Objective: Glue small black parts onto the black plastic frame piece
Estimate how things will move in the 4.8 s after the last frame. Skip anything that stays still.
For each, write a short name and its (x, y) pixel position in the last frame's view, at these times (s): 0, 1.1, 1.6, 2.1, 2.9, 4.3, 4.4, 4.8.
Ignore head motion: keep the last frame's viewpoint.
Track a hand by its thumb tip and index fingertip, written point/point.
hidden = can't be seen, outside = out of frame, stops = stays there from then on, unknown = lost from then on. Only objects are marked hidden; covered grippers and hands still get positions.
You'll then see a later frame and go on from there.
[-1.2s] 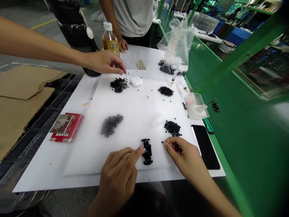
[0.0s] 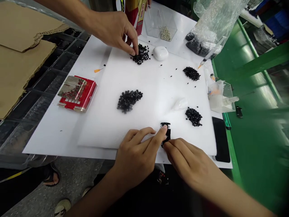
white glue bottle: (179, 105) (177, 107) (222, 146) (212, 144) (210, 143) (210, 143) (210, 143) (194, 97)
left hand: (153, 141)/(167, 128) (152, 146)/(167, 145) (149, 144)/(169, 136) (150, 144)/(167, 143) (153, 147)/(166, 150) (154, 147)/(165, 150) (154, 147)/(165, 150) (152, 148)/(168, 150)
right hand: (172, 153)/(163, 146) (186, 106)/(174, 100) (218, 132)/(220, 144) (199, 132)/(203, 151) (197, 129)/(194, 142) (196, 129)/(194, 145) (196, 129)/(199, 149) (191, 99)/(194, 91)

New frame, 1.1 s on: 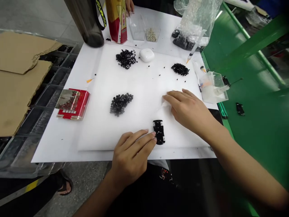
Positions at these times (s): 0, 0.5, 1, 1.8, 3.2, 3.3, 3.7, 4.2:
white glue bottle: (168, 104) (212, 135) (201, 135) (198, 134) (197, 134) (198, 134) (180, 92) (164, 93)
left hand: (145, 143)/(159, 141) (143, 142)/(159, 133) (144, 142)/(160, 139) (147, 144)/(159, 145) (148, 144)/(159, 146) (148, 144)/(159, 146) (146, 145)/(161, 146) (141, 145)/(156, 145)
right hand: (176, 102)/(164, 97) (206, 122)/(211, 133) (187, 124)/(194, 143) (185, 122)/(184, 135) (184, 122)/(185, 138) (184, 122)/(190, 141) (177, 95)/(180, 87) (245, 75)/(245, 68)

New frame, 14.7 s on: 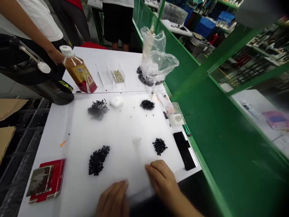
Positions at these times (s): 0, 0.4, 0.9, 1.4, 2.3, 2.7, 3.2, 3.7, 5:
small black part: hidden (147, 168) (147, 168) (147, 168) hidden hidden hidden (136, 162) (135, 161)
right hand: (152, 171)/(145, 168) (158, 152)/(156, 148) (156, 144)/(155, 145) (157, 146)/(156, 145) (159, 146)/(158, 147) (155, 149)/(154, 149) (150, 164)/(149, 159) (149, 161)/(148, 160) (146, 163)/(148, 162)

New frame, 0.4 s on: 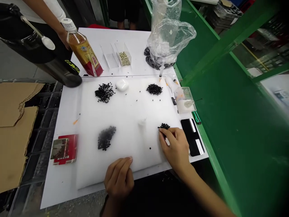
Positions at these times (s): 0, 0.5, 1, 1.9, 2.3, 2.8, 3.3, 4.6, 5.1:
small black part: (150, 148) (150, 148) (150, 148) hidden hidden hidden (140, 142) stops
left hand: (125, 163)/(133, 161) (127, 164)/(134, 161) (127, 162)/(135, 158) (146, 145)/(149, 146) (138, 141)/(141, 140) (138, 142)/(142, 137) (137, 141)/(139, 141) (138, 144)/(140, 139) (137, 144)/(140, 139)
right hand: (162, 135)/(160, 131) (161, 127)/(159, 129) (162, 129)/(161, 129) (164, 130)/(162, 131) (159, 132)/(158, 132) (153, 145)/(153, 140) (152, 143)/(151, 142) (150, 143)/(152, 143) (150, 143)/(150, 140)

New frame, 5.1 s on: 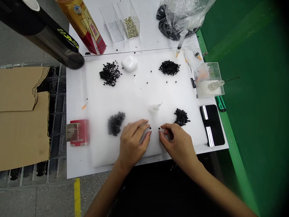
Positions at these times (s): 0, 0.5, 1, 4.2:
left hand: (148, 131)/(151, 126) (146, 131)/(152, 126) (147, 131)/(152, 129) (142, 127)/(145, 130)
right hand: (162, 130)/(161, 127) (162, 130)/(161, 129) (163, 129)/(161, 129) (195, 62)/(192, 64)

